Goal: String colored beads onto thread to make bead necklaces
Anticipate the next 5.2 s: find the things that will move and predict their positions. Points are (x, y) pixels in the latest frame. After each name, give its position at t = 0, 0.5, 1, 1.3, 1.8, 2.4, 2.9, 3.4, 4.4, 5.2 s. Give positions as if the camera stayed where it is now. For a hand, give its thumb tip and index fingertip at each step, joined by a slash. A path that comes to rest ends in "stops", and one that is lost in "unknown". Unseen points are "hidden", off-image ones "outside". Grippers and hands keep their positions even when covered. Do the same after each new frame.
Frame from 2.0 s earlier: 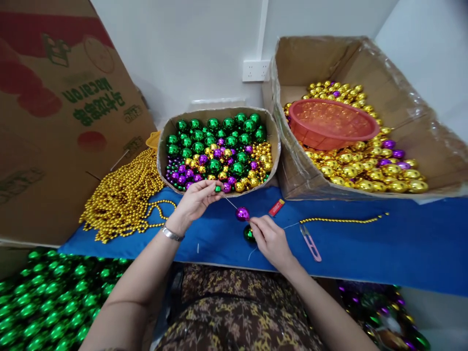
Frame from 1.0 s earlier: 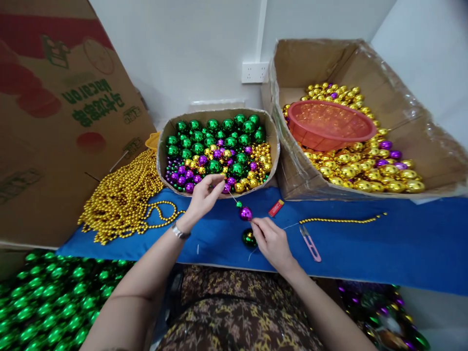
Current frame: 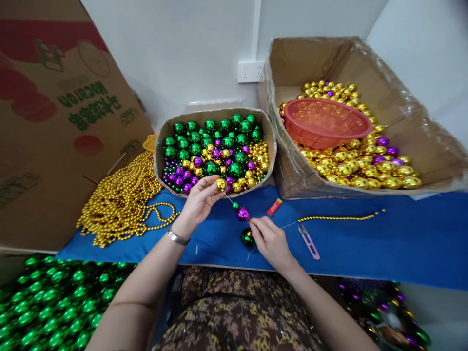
long beading needle: (233, 203) (233, 203) (257, 188) (278, 179) (277, 187) (258, 194) (249, 194) (247, 192) (236, 204) (237, 210)
medium purple bead: (243, 214) (242, 214) (267, 201) (288, 192) (285, 202) (265, 207) (257, 209) (255, 206) (246, 216) (246, 222)
small green bead: (235, 206) (235, 205) (260, 191) (281, 182) (279, 191) (259, 198) (251, 198) (249, 196) (238, 207) (239, 213)
medium gold bead: (221, 184) (225, 189) (245, 212) (344, 302) hidden hidden hidden hidden hidden hidden
medium gold bead: hidden hidden hidden hidden hidden hidden hidden (230, 158) (223, 185) (226, 200)
left hand: (218, 183)/(218, 177) (221, 190)/(221, 183) (245, 213)/(246, 200) (347, 318)/(363, 309) (254, 222)/(257, 216) (230, 176)/(229, 173) (226, 159)/(228, 153) (232, 161)/(233, 154) (221, 184)/(220, 180) (228, 203)/(219, 188)
right hand: (252, 225)/(247, 223) (251, 224)/(246, 222) (275, 212)/(270, 215) (295, 202)/(292, 205) (291, 212)/(285, 215) (272, 219)/(268, 221) (264, 218)/(260, 220) (262, 216)/(258, 217) (255, 226)/(250, 226) (256, 230)/(254, 217)

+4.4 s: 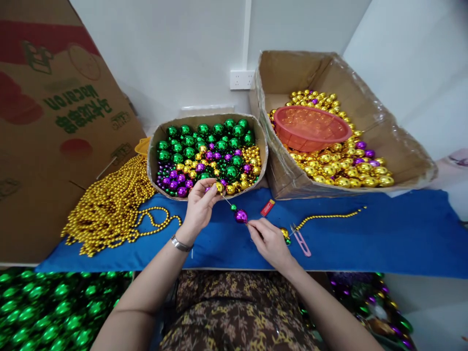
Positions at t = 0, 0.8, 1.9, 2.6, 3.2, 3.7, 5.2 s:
long beading needle: (231, 205) (232, 211) (233, 216) stops
medium purple bead: (241, 216) (241, 222) (242, 224) stops
small green bead: (233, 208) (234, 214) (235, 218) stops
medium gold bead: (219, 187) (221, 202) (222, 206) stops
left hand: (216, 186)/(215, 182) (224, 204)/(214, 190) (223, 211)/(215, 197) (218, 209)/(212, 196) (219, 212)/(212, 198) (218, 208)/(214, 197) (220, 212)/(213, 199)
right hand: (250, 226)/(245, 226) (251, 229)/(249, 217) (250, 230)/(249, 217) (252, 232)/(250, 219) (252, 232)/(249, 221) (248, 235)/(247, 222) (248, 232)/(245, 235)

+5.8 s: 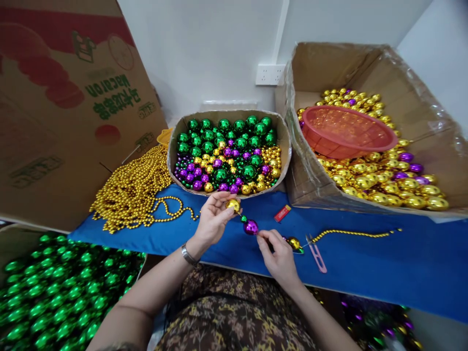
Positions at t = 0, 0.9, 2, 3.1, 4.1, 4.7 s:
medium gold bead: hidden hidden (226, 195) (235, 205) (237, 211) (243, 209)
left hand: (233, 208)/(228, 196) (225, 167)/(229, 165) (227, 193)/(229, 186) (237, 210)/(235, 195) (239, 215)/(237, 202) (192, 154)/(190, 150)
right hand: (261, 236)/(257, 238) (266, 234)/(262, 234) (265, 233)/(261, 232) (263, 234)/(259, 236) (257, 236)/(258, 227) (262, 233)/(264, 225)

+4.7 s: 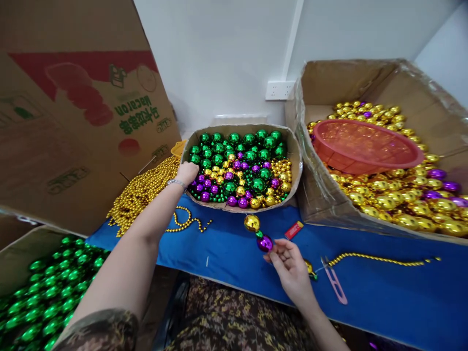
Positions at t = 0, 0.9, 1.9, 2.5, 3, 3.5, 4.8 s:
long beading needle: (258, 232) (251, 230) (250, 243) (247, 218) (243, 215) (251, 214) (275, 225)
partly strung bead necklace: (331, 264) (331, 264) (308, 266) (310, 261) (313, 253) (311, 249) (306, 245)
medium purple bead: (265, 244) (260, 243) (257, 253) (261, 249) hidden hidden (258, 221)
small green bead: (260, 234) (252, 233) (251, 247) hidden hidden hidden (251, 220)
medium gold bead: (252, 223) (243, 222) (244, 238) (257, 242) hidden hidden (241, 224)
small purple bead: hidden (231, 206) (238, 229) hidden hidden hidden (236, 229)
left hand: (203, 165)/(201, 162) (233, 204)/(234, 202) (240, 226)/(239, 225) (237, 206)/(236, 205) (223, 201)/(221, 200) (273, 247)/(273, 247) (246, 195)/(247, 180)
right hand: (272, 251)/(274, 242) (271, 253)/(271, 244) (267, 257)/(259, 247) (256, 233)/(250, 230) (256, 228)/(249, 228) (265, 232)/(256, 230) (291, 251)/(280, 239)

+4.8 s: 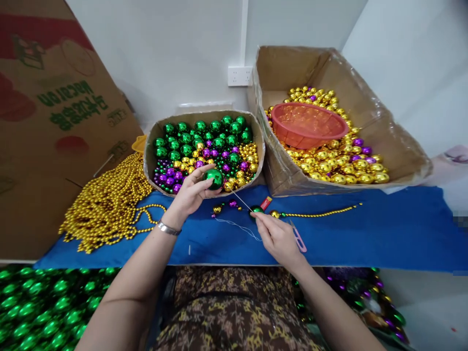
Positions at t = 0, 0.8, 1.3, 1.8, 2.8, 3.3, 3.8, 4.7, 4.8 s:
long beading needle: (244, 203) (227, 215) (234, 218) (240, 216) (245, 197) (247, 195) (251, 190) (230, 202) (228, 204)
large green bead: (214, 179) (202, 191) (218, 206) (228, 204) (256, 209) (257, 205) (261, 201) (240, 212) (238, 213)
small gold bead: hidden hidden hidden hidden hidden hidden (250, 159) (226, 184) (225, 187)
left hand: (213, 180)/(214, 166) (195, 182)/(202, 181) (216, 206)/(216, 194) (226, 209)/(223, 193) (244, 156)/(245, 152) (245, 146)/(248, 149) (239, 162)/(242, 162) (222, 185)/(218, 186) (222, 189)/(218, 189)
right hand: (258, 221)/(249, 214) (245, 236)/(236, 229) (245, 233)/(236, 228) (251, 230)/(243, 224) (262, 225)/(255, 225) (263, 221)/(254, 219) (265, 219)/(258, 218) (252, 228)/(245, 227) (251, 229)/(244, 228)

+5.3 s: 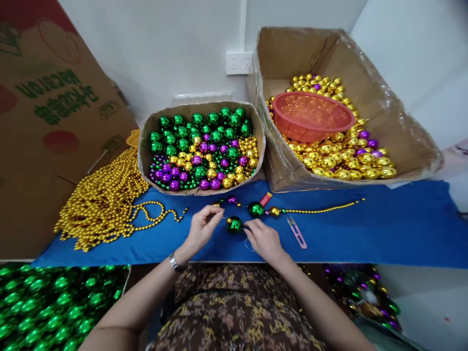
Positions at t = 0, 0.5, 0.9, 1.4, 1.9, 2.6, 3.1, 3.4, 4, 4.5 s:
long beading needle: (227, 219) (230, 212) (236, 206) (248, 198) (248, 198) (237, 198) (236, 205) (238, 207) (237, 207) (241, 193)
large green bead: (235, 225) (229, 223) (223, 219) stops
small gold bead: (229, 220) (220, 221) (232, 231) stops
medium purple bead: hidden hidden hidden hidden hidden (211, 181) (221, 191) (222, 191) (221, 195) (248, 204)
left hand: (224, 214)/(224, 214) (224, 206)/(226, 206) (229, 187)/(229, 188) (227, 165)/(230, 163) (228, 164)/(227, 159) (208, 178)/(214, 173) (222, 189)/(227, 179) (223, 190)/(227, 179) (223, 195)/(224, 184) (231, 169)/(234, 168)
right hand: (246, 228)/(244, 226) (238, 220)/(232, 218) (242, 222)/(238, 222) (254, 216)/(250, 215) (255, 215)/(250, 214) (257, 219)/(249, 213) (253, 219)/(244, 212) (253, 220)/(245, 215) (252, 221)/(245, 217) (258, 216)/(252, 212)

